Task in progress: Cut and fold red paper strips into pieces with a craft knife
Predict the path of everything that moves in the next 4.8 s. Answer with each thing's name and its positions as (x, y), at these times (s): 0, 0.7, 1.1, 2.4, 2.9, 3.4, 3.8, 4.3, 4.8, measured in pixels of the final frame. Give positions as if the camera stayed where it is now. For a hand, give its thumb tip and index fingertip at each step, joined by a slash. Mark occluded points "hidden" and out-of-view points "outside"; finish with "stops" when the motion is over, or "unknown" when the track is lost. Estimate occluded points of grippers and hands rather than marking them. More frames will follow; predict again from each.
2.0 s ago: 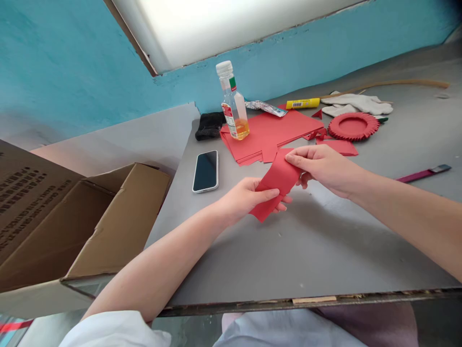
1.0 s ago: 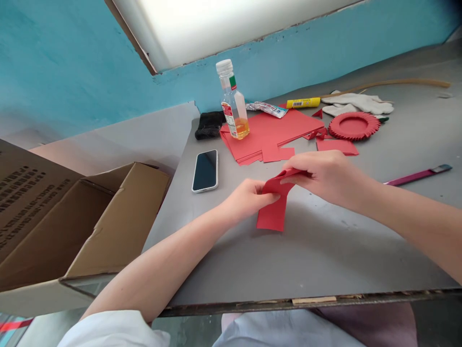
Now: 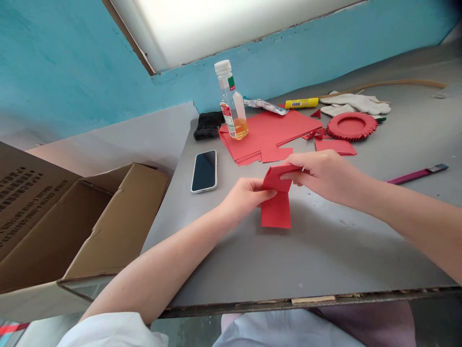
long red paper strip: (277, 197) (281, 199) (275, 201) (264, 197) (282, 162) (271, 169) (272, 178) (271, 186) (277, 192)
left hand: (279, 192)/(285, 189) (283, 193)/(286, 191) (277, 193)/(282, 195) (265, 188)/(274, 186) (264, 178)/(272, 159) (256, 172)/(261, 174) (264, 183)/(268, 177) (266, 189)/(271, 185) (269, 196)/(277, 189)
right hand: (296, 172)/(290, 181) (295, 164)/(283, 176) (295, 174)/(281, 186) (291, 183)/(282, 185) (297, 153)/(288, 157) (284, 164)/(278, 172) (284, 173)/(277, 174) (283, 180)/(275, 180) (284, 173)/(286, 186)

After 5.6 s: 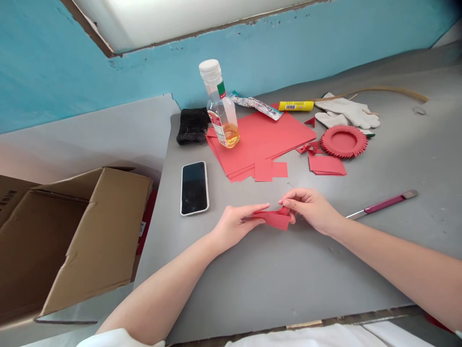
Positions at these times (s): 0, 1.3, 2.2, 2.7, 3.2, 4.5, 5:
long red paper strip: (275, 219) (266, 206) (271, 205) (270, 214) stops
left hand: (263, 221)/(270, 206) (256, 212)/(263, 201) (260, 220)/(276, 203) (258, 218)/(269, 211) (263, 220)/(268, 221) (267, 218)/(270, 204) (267, 216)/(269, 217)
right hand: (282, 202)/(281, 206) (285, 208)/(278, 205) (281, 204)/(278, 209) (286, 210)/(294, 218) (286, 211)/(284, 214) (284, 207)/(278, 208) (286, 215)/(283, 216)

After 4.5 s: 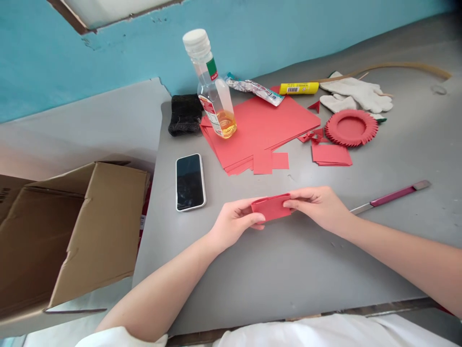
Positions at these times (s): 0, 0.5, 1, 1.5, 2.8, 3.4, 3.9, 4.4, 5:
long red paper strip: (272, 207) (272, 211) (271, 206) (272, 209) (274, 213) (270, 210) (265, 227) (270, 219) (283, 210)
left hand: (265, 215)/(269, 199) (265, 212)/(268, 213) (262, 209)/(265, 206) (265, 212)/(268, 196) (258, 205)/(267, 210) (263, 217)/(264, 194) (268, 233)/(278, 214) (258, 228)/(263, 227) (276, 208)/(254, 214)
right hand: (284, 202)/(277, 202) (286, 211)/(283, 212) (287, 203)/(274, 196) (287, 205)/(278, 205) (288, 208)/(279, 208) (287, 204)/(284, 205) (287, 204)/(280, 207) (260, 243)/(282, 182) unknown

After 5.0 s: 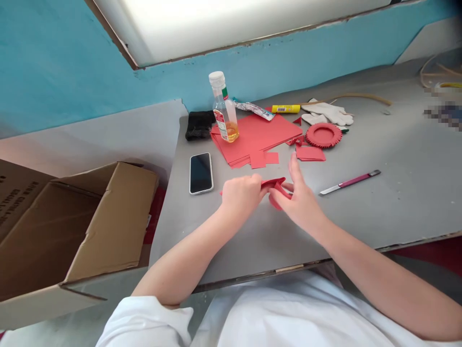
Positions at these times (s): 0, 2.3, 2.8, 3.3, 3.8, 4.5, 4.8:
long red paper strip: (273, 186) (281, 170) (279, 176) (264, 180) (265, 186) (265, 190) (265, 190)
left hand: (268, 184)/(252, 192) (291, 183)/(286, 187) (291, 175)/(301, 183) (241, 139)/(276, 163) (237, 139)/(274, 145) (241, 139)/(284, 145) (240, 140)/(277, 145)

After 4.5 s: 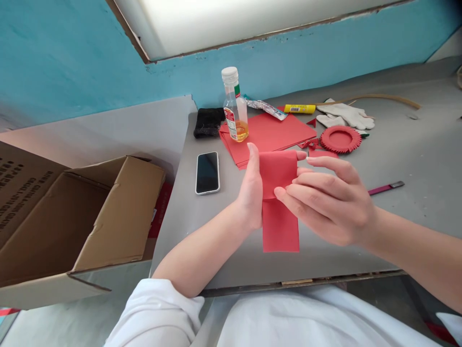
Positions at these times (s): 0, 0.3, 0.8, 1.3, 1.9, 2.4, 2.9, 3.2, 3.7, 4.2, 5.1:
long red paper strip: (279, 200) (279, 201) (278, 200) (277, 196) (293, 192) (294, 191) (280, 201) (288, 213) (289, 215) (282, 209) (279, 205)
left hand: (255, 143)/(302, 152) (253, 144)/(294, 152) (252, 144)/(296, 156) (251, 141)/(294, 158) (279, 148)/(324, 172) (275, 148)/(317, 179) (254, 146)/(306, 163) (258, 147)/(309, 165) (258, 147)/(312, 164) (258, 148)/(307, 165) (276, 150)/(292, 163)
right hand: (290, 197)/(287, 208) (291, 198)/(287, 212) (296, 210)/(281, 204) (296, 202)/(286, 201) (303, 188)/(305, 187) (315, 184)/(313, 190) (293, 200)/(288, 189) (296, 194)/(287, 191) (304, 202)/(291, 203) (298, 203)/(284, 211) (295, 214)/(277, 207)

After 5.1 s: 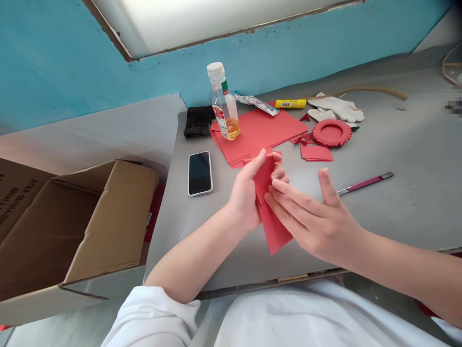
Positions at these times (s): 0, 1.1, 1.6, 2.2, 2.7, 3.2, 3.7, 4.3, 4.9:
long red paper strip: (270, 203) (283, 208) (301, 169) (304, 172) (304, 171) (310, 183) (312, 189) (318, 192) (315, 190)
left hand: (264, 148)/(280, 160) (283, 154)/(312, 203) (299, 178)/(306, 169) (297, 177)/(293, 166) (290, 177)/(293, 164) (304, 190)/(317, 180) (307, 195)/(325, 185) (303, 196)/(323, 185) (305, 195)/(320, 183)
right hand: (286, 211)/(268, 205) (287, 199)/(287, 207) (309, 175)/(312, 169) (321, 174)/(329, 156) (327, 176)/(328, 156) (335, 187)/(344, 177) (349, 194)/(350, 185) (349, 194)/(353, 184) (346, 200)/(345, 192)

